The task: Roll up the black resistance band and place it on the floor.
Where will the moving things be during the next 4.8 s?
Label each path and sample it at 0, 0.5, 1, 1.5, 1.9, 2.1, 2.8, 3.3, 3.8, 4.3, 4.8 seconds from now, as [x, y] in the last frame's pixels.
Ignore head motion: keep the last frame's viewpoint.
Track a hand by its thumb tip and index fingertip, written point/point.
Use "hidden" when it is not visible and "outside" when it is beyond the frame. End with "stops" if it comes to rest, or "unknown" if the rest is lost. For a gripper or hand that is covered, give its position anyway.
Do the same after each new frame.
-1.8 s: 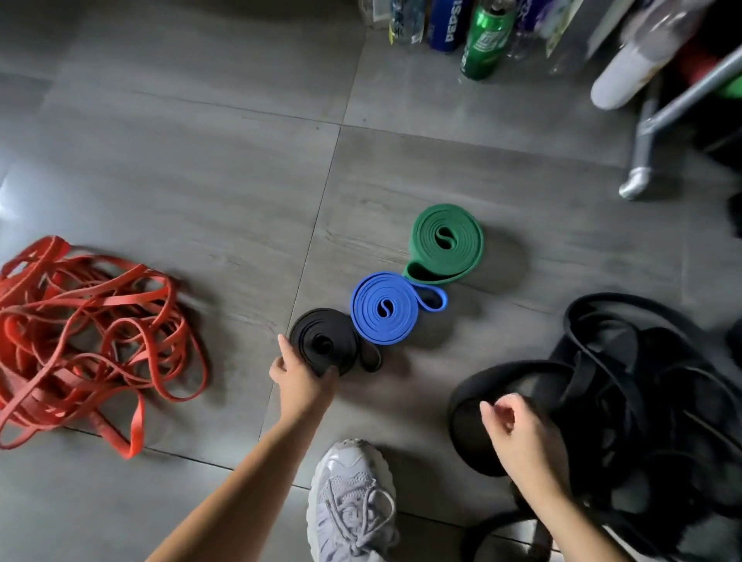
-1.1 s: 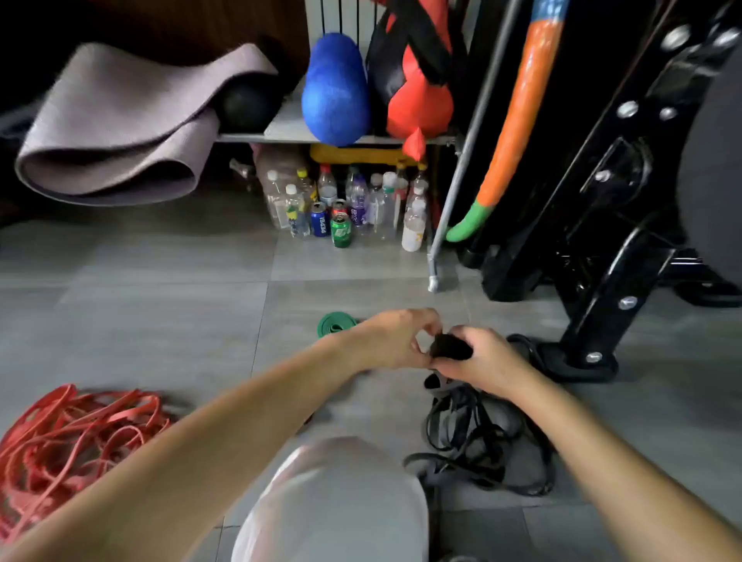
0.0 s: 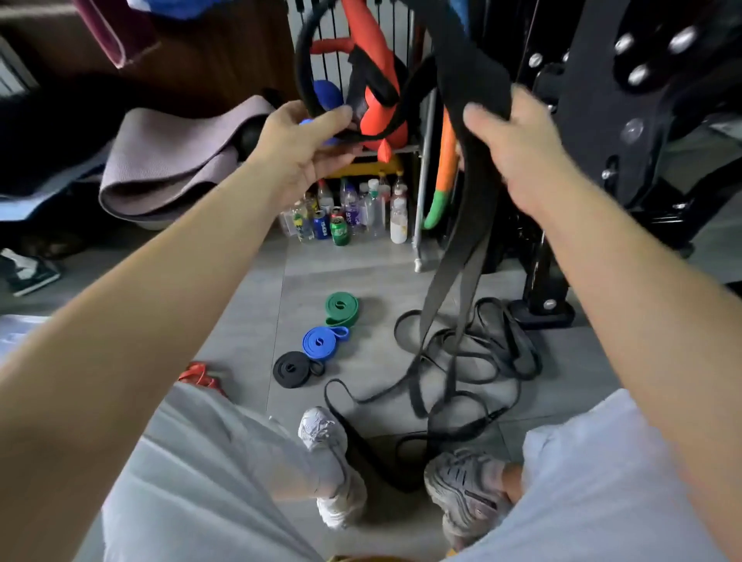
wide black resistance band: [473, 174] [427, 285] [376, 317] [385, 295] [384, 273] [378, 273] [363, 276] [352, 254] [367, 297] [362, 267] [365, 275]
left hand: [349, 110]/[334, 110] [327, 163]/[315, 164] [382, 267]/[373, 249] [344, 235]/[350, 226] [350, 278]/[360, 244] [371, 294]/[358, 271] [368, 292]/[354, 277] [340, 257]/[344, 242] [366, 309]/[370, 278] [357, 278]/[354, 255] [360, 287]/[358, 247]
right hand: [461, 109]/[465, 101] [425, 274]/[438, 262] [376, 295]/[377, 264] [372, 284]/[371, 255] [389, 287]/[382, 269] [387, 285]/[374, 264] [369, 281]/[357, 255] [358, 276]/[354, 250] [366, 308]/[359, 291] [365, 282]/[366, 255] [368, 294]/[361, 273]

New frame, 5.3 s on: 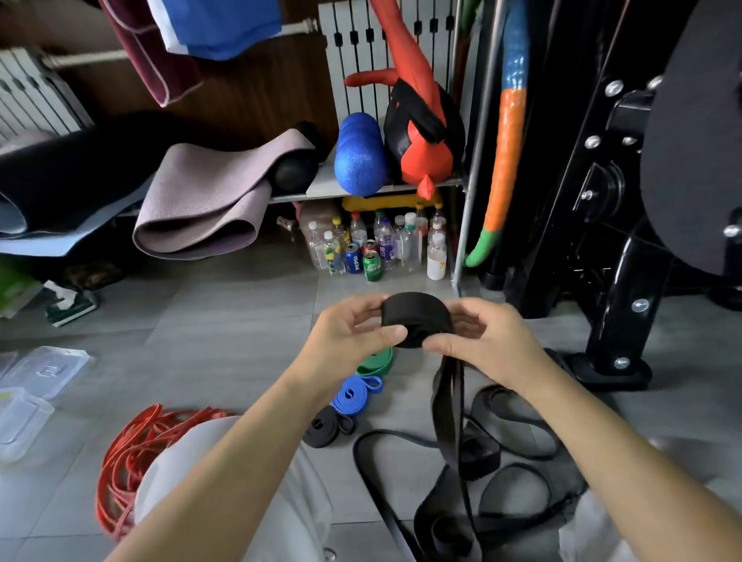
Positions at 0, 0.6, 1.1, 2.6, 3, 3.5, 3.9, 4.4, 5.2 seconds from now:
wide black resistance band: [416, 320] [429, 357] [418, 327] [421, 359] [414, 327] [421, 315] [430, 327] [439, 263] [433, 322]
left hand: [407, 335]/[404, 301] [427, 379]/[429, 338] [410, 342]/[411, 306] [416, 372]/[415, 338] [402, 337]/[398, 304] [414, 327]/[404, 293] [422, 341]/[428, 302] [426, 281]/[434, 235] [434, 339]/[458, 263]
right hand: [418, 349]/[424, 317] [424, 376]/[420, 353] [430, 362]/[431, 322] [424, 380]/[423, 326] [431, 351]/[433, 308] [433, 342]/[438, 305] [439, 355]/[447, 306] [492, 266]/[483, 225] [441, 340]/[446, 293]

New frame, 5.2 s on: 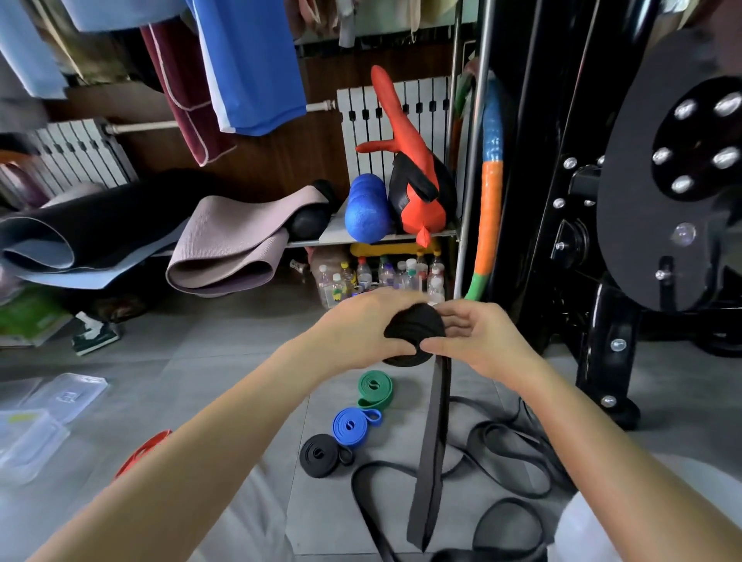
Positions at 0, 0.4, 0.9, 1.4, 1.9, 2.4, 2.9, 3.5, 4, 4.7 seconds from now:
wide black resistance band: [414, 334] [409, 326] [422, 343] [411, 310] [413, 334] [401, 313] [400, 303] [417, 356] [412, 344] [407, 351]
left hand: [414, 346]/[432, 290] [400, 334]/[405, 285] [413, 350]/[434, 288] [399, 316]/[400, 268] [412, 341]/[419, 265] [394, 313]/[391, 265] [389, 308]/[372, 268] [415, 366]/[423, 291] [405, 343]/[421, 294] [401, 357]/[428, 300]
right hand: [420, 348]/[423, 311] [431, 362]/[432, 325] [429, 354]/[423, 325] [430, 351]/[432, 317] [429, 348]/[430, 315] [441, 357]/[438, 322] [433, 321]/[438, 287] [432, 356]/[432, 325] [434, 361]/[436, 317] [422, 355]/[422, 314]

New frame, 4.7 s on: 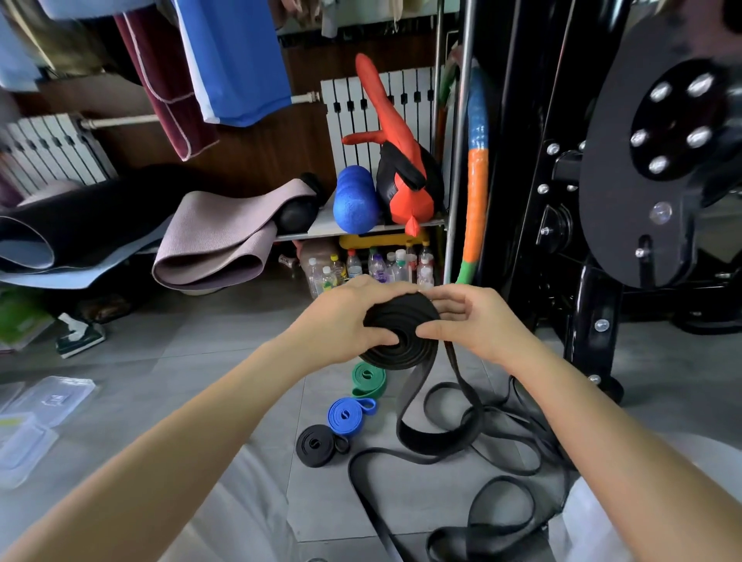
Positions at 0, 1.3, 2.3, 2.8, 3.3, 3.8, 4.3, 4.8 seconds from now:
wide black resistance band: [401, 330] [389, 319] [378, 325] [358, 301] [335, 281] [325, 347] [358, 425] [335, 418]
narrow black resistance band: [412, 469] [412, 469] [412, 469] [412, 469] [412, 469] [412, 469] [412, 469] [377, 462]
left hand: [395, 337]/[420, 280] [384, 324]/[382, 273] [375, 323]/[369, 272] [349, 298]/[335, 263] [329, 280]/[310, 244] [317, 345]/[307, 329] [323, 430]/[331, 435] [399, 478]/[399, 480]
right hand: [416, 333]/[415, 294] [425, 326]/[424, 297] [418, 326]/[414, 295] [407, 296]/[388, 283] [381, 280]/[381, 279] [334, 351]/[352, 340] [363, 427]/[376, 422] [340, 419]/[349, 407]

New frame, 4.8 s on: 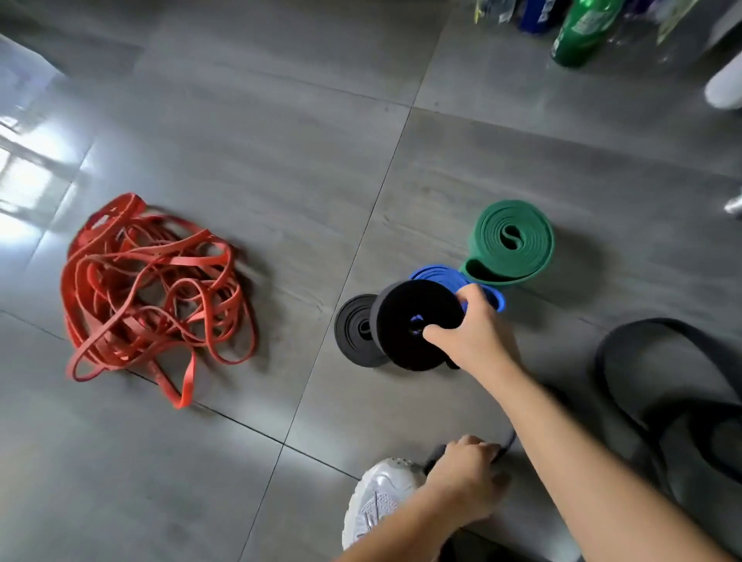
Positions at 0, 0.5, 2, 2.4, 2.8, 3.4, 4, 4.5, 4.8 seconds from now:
wide black resistance band: [417, 324] [339, 240] [337, 256] stops
narrow black resistance band: [475, 458] [430, 383] [430, 383] [476, 402] outside outside [508, 436] hidden hidden
left hand: [499, 469]/[493, 453] [321, 282]/[297, 262] [331, 286]/[321, 270] [380, 373]/[379, 354] [551, 481]/[538, 483] [519, 450]/[502, 445] [447, 401]/[442, 394] unknown
right hand: [427, 327]/[453, 308] [344, 242]/[372, 222] [396, 274]/[391, 264] [497, 425]/[495, 410] [599, 508]/[588, 485] outside/[611, 540] [596, 527]/[586, 499] outside unknown

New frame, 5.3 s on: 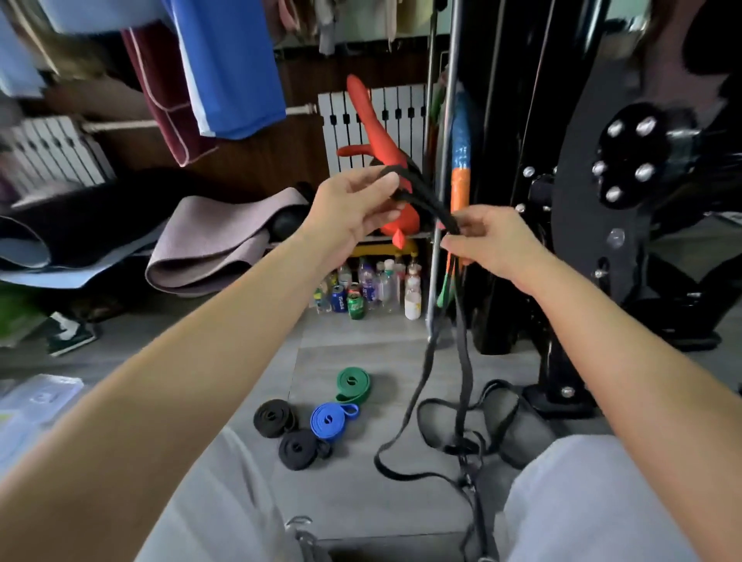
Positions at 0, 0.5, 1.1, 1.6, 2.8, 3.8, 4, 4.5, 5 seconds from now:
narrow black resistance band: [450, 290] [389, 305] [376, 321] [364, 300] [365, 340] [362, 328] [354, 311] [362, 330] [370, 328]
left hand: [394, 181]/[399, 177] [368, 282]/[370, 263] [387, 343]/[385, 328] [372, 315]/[371, 301] [371, 349]/[377, 330] [360, 336]/[363, 322] [353, 320]/[354, 304] [361, 337]/[369, 320] [368, 345]/[378, 312]
right hand: [439, 240]/[434, 227] [387, 307]/[388, 293] [377, 336]/[377, 317] [372, 325]/[370, 305] [368, 351]/[370, 344] [366, 343]/[366, 329] [364, 337]/[364, 316] [371, 346]/[369, 331] [375, 340]/[374, 322]

